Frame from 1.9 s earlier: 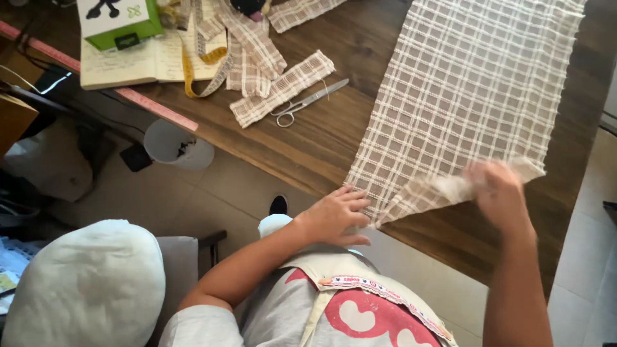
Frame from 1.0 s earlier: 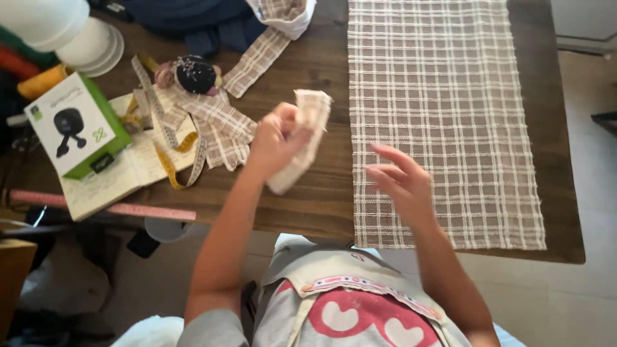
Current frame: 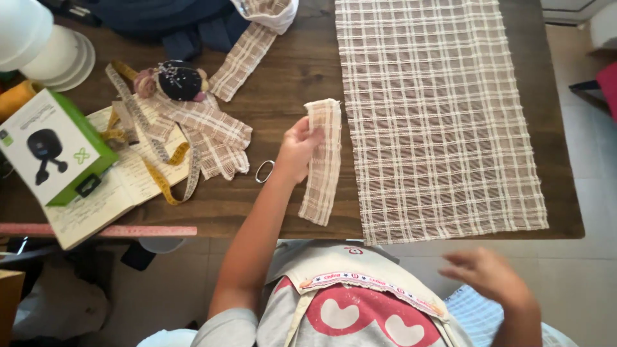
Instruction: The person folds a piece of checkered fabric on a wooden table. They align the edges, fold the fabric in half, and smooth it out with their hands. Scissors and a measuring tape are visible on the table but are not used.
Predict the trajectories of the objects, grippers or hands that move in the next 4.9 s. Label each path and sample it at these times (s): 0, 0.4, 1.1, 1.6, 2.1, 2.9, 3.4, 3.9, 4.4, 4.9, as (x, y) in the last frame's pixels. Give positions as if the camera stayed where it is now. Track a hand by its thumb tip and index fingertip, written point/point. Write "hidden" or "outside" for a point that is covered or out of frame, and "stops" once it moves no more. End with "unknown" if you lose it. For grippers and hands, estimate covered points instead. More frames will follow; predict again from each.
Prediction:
short checkered fabric strip: (324, 162) (371, 167) (381, 166) (381, 166) (382, 169) (384, 167) (385, 171) (412, 169) (394, 168) (388, 166)
left hand: (323, 129)/(325, 121) (370, 136)/(364, 120) (371, 128)/(369, 107) (365, 130)/(364, 104) (368, 194)/(356, 167) (368, 180)/(399, 172) (377, 160)/(393, 156) (394, 127)/(387, 141) (385, 133)/(382, 139) (371, 140)/(370, 142)
right hand: (441, 273)/(445, 262) (366, 205)/(372, 184) (390, 207)/(400, 194) (395, 208)/(399, 197) (388, 204)/(395, 197) (390, 211)/(402, 195) (396, 210)/(404, 201) (415, 217)/(416, 216) (385, 233)/(377, 230) (380, 227)/(388, 212)

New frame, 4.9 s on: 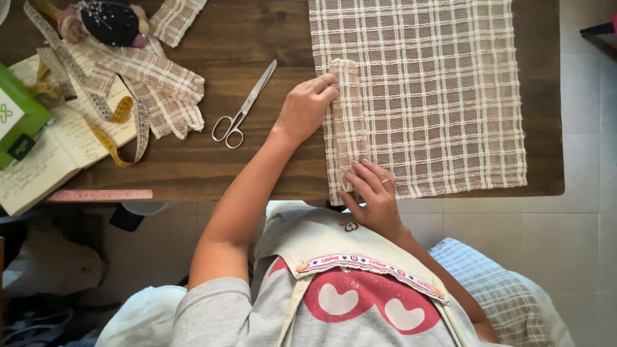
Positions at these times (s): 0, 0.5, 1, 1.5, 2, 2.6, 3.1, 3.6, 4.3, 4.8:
large beige checkered fabric: (419, 94) (419, 94) (419, 94) (419, 94) (419, 94) (415, 93) (423, 101) (427, 100) (418, 111) (420, 111)
short checkered fabric strip: (349, 123) (347, 122) (350, 130) (349, 135) (379, 129) (513, 107) (481, 101) (475, 100) stops
left hand: (335, 93)/(334, 96) (328, 157)/(326, 146) (324, 166)/(322, 155) (345, 152)/(342, 134) (366, 115)/(369, 97) (336, 200)/(343, 211) (358, 204)/(352, 206) (370, 204)/(366, 187) (347, 201)/(343, 214) (345, 204)/(352, 219)
right hand: (339, 190)/(347, 174) (388, 161)/(390, 151) (374, 169)/(380, 158) (353, 188)/(352, 184) (373, 182)/(376, 175) (551, 102)/(562, 107) (433, 153)/(446, 138) (380, 185)/(385, 166) (364, 195)/(364, 194) (377, 204)/(368, 201)

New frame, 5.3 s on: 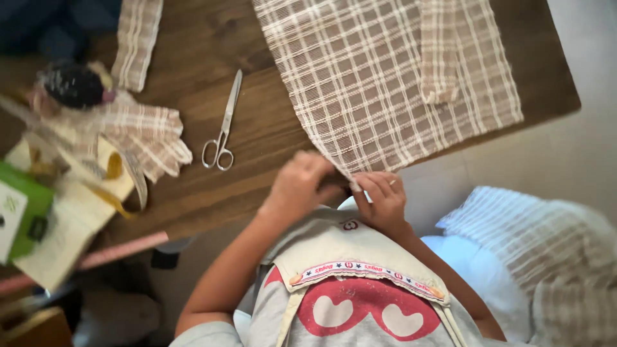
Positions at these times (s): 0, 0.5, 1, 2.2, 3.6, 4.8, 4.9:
large beige checkered fabric: (388, 75) (380, 67) (384, 63) (383, 47) (403, 63) (402, 67) (401, 68)
short checkered fabric strip: (439, 43) (439, 43) (439, 43) (439, 43) (346, 103) (357, 114) (356, 113)
left hand: (334, 191)/(332, 170) (319, 107)/(315, 103) (355, 97)/(350, 87) (375, 165)/(376, 119) (348, 108)/(349, 76) (358, 108)/(372, 72) (333, 82)/(355, 56)
right hand: (352, 184)/(354, 178) (360, 185)/(360, 187) (362, 184)/(361, 188) (391, 174)/(409, 174) (365, 160)/(375, 119) (376, 170)/(391, 160) (377, 170)/(398, 157)

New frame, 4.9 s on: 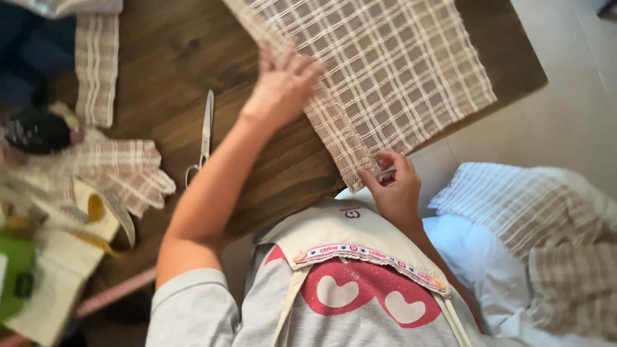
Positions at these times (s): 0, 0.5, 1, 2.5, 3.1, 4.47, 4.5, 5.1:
large beige checkered fabric: (371, 69) (361, 56) (365, 46) (369, 45) (374, 55) (377, 74) stops
short checkered fabric strip: (333, 127) (331, 123) (338, 113) (229, 123) stops
left hand: (306, 92)/(324, 63) (306, 69)/(299, 53) (312, 60)/(338, 63) (323, 59)/(315, 55) (350, 123)/(342, 79) (362, 154)/(340, 82) (363, 154)/(340, 82) (366, 157)/(339, 83)
right hand: (362, 172)/(381, 156) (360, 172)/(374, 166) (371, 162)/(376, 154) (371, 160)/(373, 157) (368, 156)/(369, 149) (392, 156)/(394, 158) (391, 156)/(394, 158) (392, 166)/(401, 168)

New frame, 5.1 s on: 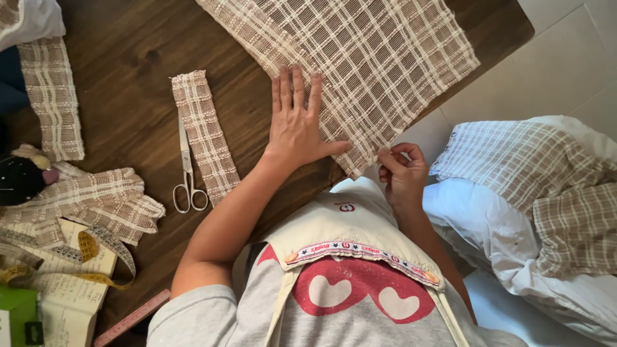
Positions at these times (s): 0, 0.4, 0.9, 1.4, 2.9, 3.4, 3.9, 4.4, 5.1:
large beige checkered fabric: (352, 60) (352, 61) (352, 62) (347, 59) (342, 50) (340, 51) (339, 54) (338, 56) (359, 68)
left hand: (355, 148)/(314, 75) (354, 147)/(322, 77) (363, 154)/(323, 77) (364, 159)/(363, 148) (364, 163)/(370, 156) (364, 170)/(369, 159) (364, 172)/(373, 161) (359, 177)/(372, 169) (360, 189)/(355, 183)
right hand: (384, 151)/(393, 150) (378, 154)/(379, 153) (373, 160)/(377, 155) (372, 165)/(377, 160) (359, 167)/(371, 164) (379, 160)/(379, 165) (372, 171)/(377, 165) (386, 152)/(375, 169) (372, 165)/(372, 168)

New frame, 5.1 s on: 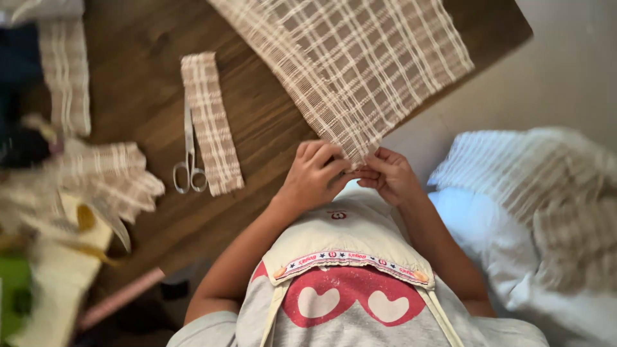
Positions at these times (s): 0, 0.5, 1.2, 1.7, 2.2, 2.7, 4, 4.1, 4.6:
large beige checkered fabric: (357, 58) (371, 51) (365, 44) (365, 39) (342, 23) (331, 8) (340, 4) (339, 3) outside
left hand: (353, 173)/(348, 167) (356, 178)/(356, 177) (355, 163)/(347, 154) (363, 138)/(343, 113) (361, 149)/(339, 115) (345, 122)/(333, 115) (343, 130)/(319, 93) (342, 130)/(312, 72) (344, 136)/(313, 74)
right hand: (367, 156)/(367, 159) (370, 154)/(373, 156) (365, 155)/(366, 152) (369, 159)/(370, 154) (309, 86)/(311, 69) (270, 50)/(274, 43) (267, 12)/(278, 2) (263, 14)/outside outside

